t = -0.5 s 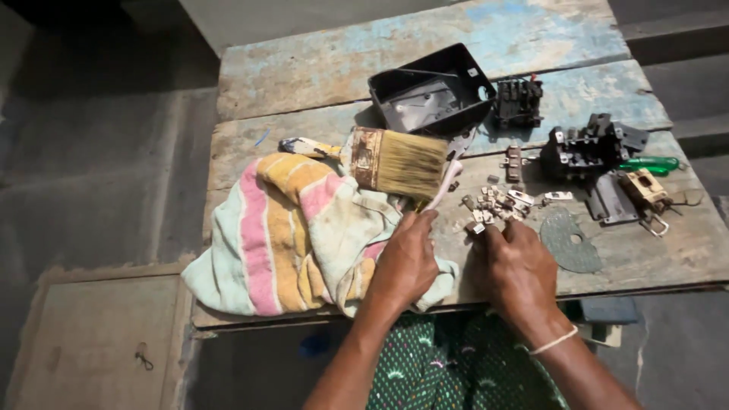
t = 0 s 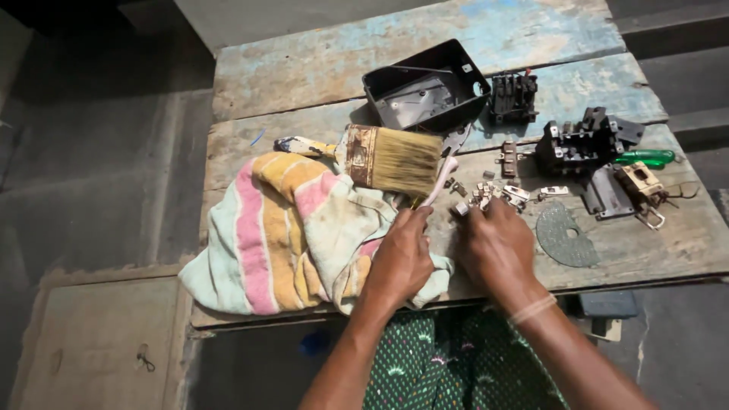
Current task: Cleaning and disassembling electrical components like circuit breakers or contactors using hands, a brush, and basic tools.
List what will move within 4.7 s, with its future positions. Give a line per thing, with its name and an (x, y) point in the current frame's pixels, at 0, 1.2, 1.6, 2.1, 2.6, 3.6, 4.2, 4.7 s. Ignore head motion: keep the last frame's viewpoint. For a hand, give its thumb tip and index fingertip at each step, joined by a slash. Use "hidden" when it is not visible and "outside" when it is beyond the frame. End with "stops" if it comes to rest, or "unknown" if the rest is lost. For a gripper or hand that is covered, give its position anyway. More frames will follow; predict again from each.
brown bar with metal contacts: (460, 213) (473, 244) (467, 249) (466, 244) (447, 227) (445, 222) (456, 228) (472, 241)
left hand: (422, 235)/(430, 209) (415, 236)/(424, 201) (413, 233)/(424, 198) (422, 232)/(434, 205) (421, 232)/(430, 206) (422, 244)/(438, 206) (438, 240)/(440, 196) (488, 287)/(470, 199)
right hand: (471, 237)/(472, 213) (476, 261)/(482, 245) (476, 268)/(478, 250) (471, 266)/(476, 247) (453, 246)/(458, 229) (462, 240)/(459, 220) (461, 236)/(464, 221) (483, 242)/(457, 235)

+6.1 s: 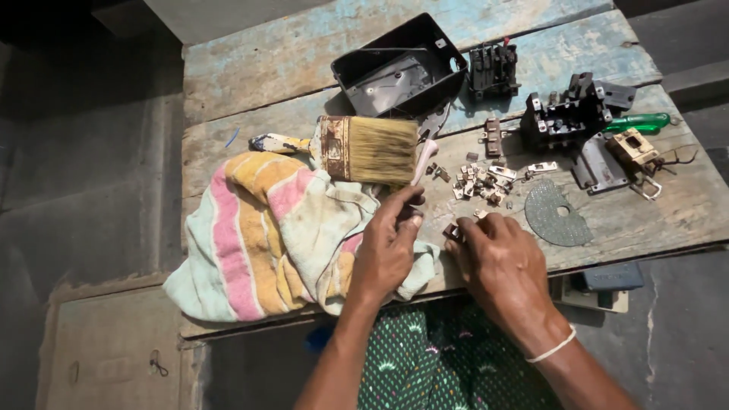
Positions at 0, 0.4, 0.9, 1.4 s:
right hand: (452, 244)/(464, 221) (458, 240)/(455, 216) (461, 249)/(456, 222) (454, 247)/(462, 237)

